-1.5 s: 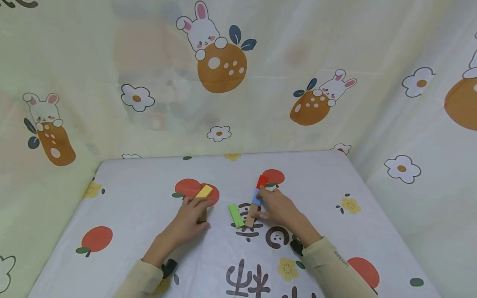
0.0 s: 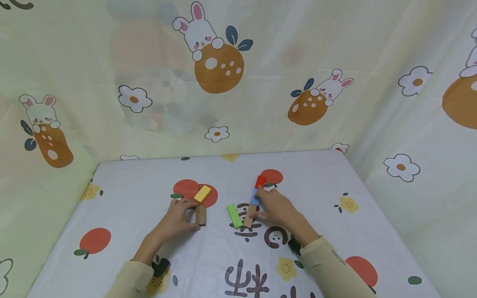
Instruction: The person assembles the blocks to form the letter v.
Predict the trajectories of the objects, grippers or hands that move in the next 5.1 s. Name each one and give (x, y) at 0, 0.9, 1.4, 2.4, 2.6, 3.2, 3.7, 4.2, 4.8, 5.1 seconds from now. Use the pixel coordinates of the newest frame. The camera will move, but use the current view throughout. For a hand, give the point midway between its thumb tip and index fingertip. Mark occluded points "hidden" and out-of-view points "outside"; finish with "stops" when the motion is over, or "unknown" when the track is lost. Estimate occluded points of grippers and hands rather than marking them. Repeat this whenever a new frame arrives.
dark brown wooden block: (200, 215) (204, 204) (210, 198) (220, 199) (220, 199) (223, 197) (226, 197) stops
left hand: (209, 214) (210, 202) (217, 197) (227, 198) (227, 198) (230, 196) stops

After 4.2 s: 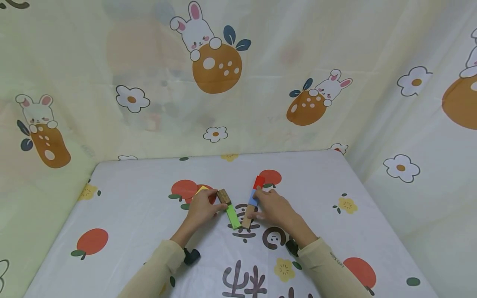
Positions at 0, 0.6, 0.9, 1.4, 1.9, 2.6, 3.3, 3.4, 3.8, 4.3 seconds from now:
left hand: (231, 196) (231, 196) (232, 196) (231, 197) (231, 196) (232, 197) (231, 192) (229, 191) (216, 185) (210, 188)

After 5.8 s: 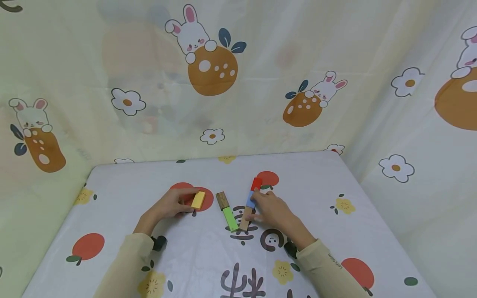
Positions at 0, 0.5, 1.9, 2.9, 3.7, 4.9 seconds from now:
yellow block: (198, 199) (197, 197) (203, 187) (215, 185) stops
left hand: (207, 198) (205, 197) (211, 187) (223, 185) stops

